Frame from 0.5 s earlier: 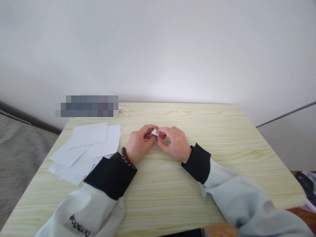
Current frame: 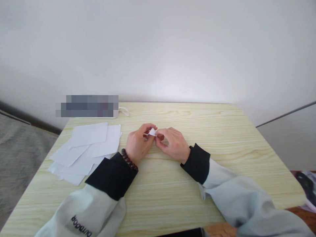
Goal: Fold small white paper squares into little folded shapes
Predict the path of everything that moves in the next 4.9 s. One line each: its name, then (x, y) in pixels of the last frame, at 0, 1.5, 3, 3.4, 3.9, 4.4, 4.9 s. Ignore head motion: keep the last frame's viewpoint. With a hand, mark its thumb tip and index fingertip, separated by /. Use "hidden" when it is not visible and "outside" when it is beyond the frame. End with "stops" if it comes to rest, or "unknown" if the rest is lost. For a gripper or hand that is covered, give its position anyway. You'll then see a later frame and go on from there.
small folded white paper: (153, 132) (158, 130) (157, 136) (158, 136) (157, 135) (159, 131) (161, 130)
left hand: (153, 133)/(155, 128) (159, 133)/(157, 124) (158, 131)/(158, 128) (158, 131)/(159, 128) (157, 131)/(158, 128) (159, 133)/(158, 127) (161, 135)/(159, 128)
right hand: (159, 137)/(156, 137) (161, 134)/(161, 127) (161, 135)/(161, 133) (160, 135)/(161, 136) (160, 135)/(161, 137) (162, 131)/(165, 136) (164, 129)/(166, 134)

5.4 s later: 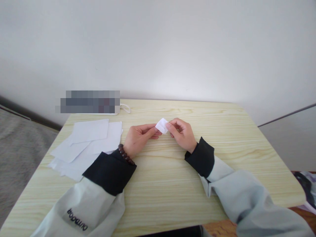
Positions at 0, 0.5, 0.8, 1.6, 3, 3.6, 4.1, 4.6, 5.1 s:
small folded white paper: (162, 126) (162, 127) (163, 127) (161, 127) (162, 133) (158, 136) (159, 129) (161, 128) (160, 132)
left hand: (160, 127)/(161, 125) (161, 128)/(161, 127) (160, 127)/(161, 127) (163, 132)/(162, 134) (165, 136)/(161, 140) (162, 130)/(161, 135) (165, 133)/(163, 133) (162, 136)/(159, 121) (158, 135)/(160, 132)
right hand: (167, 125)/(169, 131) (166, 125)/(168, 131) (166, 126)/(168, 131) (164, 130)/(167, 134) (165, 129)/(167, 137) (162, 135)/(166, 142) (166, 130)/(169, 138) (166, 128)/(169, 136) (164, 132)/(167, 137)

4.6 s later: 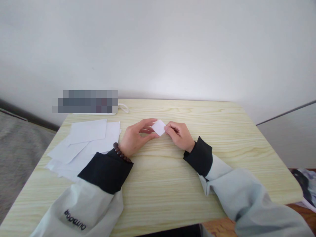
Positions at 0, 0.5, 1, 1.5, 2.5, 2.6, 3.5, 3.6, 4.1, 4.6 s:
small folded white paper: (159, 128) (159, 131) (159, 132) (158, 133) (156, 132) (156, 132) (156, 133) (156, 133) (156, 132) (156, 130)
left hand: (160, 136)/(157, 121) (156, 134)/(158, 132) (155, 135)/(157, 135) (155, 133)/(156, 134) (153, 130)/(152, 130) (153, 129)/(152, 131) (152, 130)/(150, 132) (152, 130)/(150, 132) (154, 132)/(154, 129) (153, 128)/(152, 129)
right hand: (165, 128)/(168, 136) (162, 131)/(165, 137) (165, 137)/(160, 134) (162, 134)/(161, 135) (159, 130)/(164, 134) (159, 130)/(164, 134) (158, 129)/(164, 133) (158, 129)/(163, 131) (158, 129)/(163, 130) (158, 129)/(159, 129)

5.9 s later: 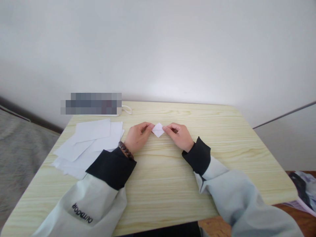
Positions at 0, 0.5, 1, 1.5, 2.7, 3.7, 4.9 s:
left hand: (155, 126)/(155, 129) (156, 129)/(156, 128) (156, 126)/(156, 129) (157, 128)/(156, 126) (160, 135)/(158, 133) (158, 130)/(158, 133) (157, 131)/(158, 135)
right hand: (164, 127)/(164, 133) (163, 128)/(164, 133) (165, 127)/(162, 129) (165, 128)/(161, 126) (161, 132)/(162, 132) stops

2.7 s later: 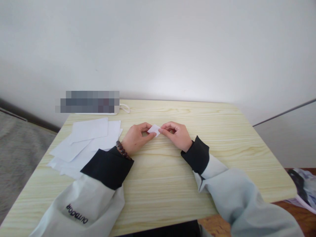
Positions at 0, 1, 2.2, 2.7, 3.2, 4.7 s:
left hand: (158, 134)/(156, 132) (155, 129)/(156, 132) (155, 130)/(156, 134) (155, 128)/(155, 130) (155, 128)/(155, 130) (152, 133)/(153, 132)

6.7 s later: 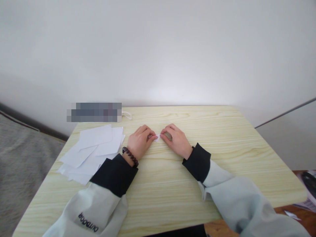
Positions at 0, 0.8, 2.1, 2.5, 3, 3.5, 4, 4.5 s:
small folded white paper: (158, 138) (159, 134) (157, 133) (157, 133) (156, 133) (158, 135) (156, 134) (155, 131)
left hand: (157, 136)/(155, 137) (157, 135)/(156, 135) (153, 131)/(155, 137) (156, 133)/(156, 132) (156, 135)/(155, 135) (155, 135)/(154, 136) (155, 131)/(153, 132) (155, 132)/(154, 127)

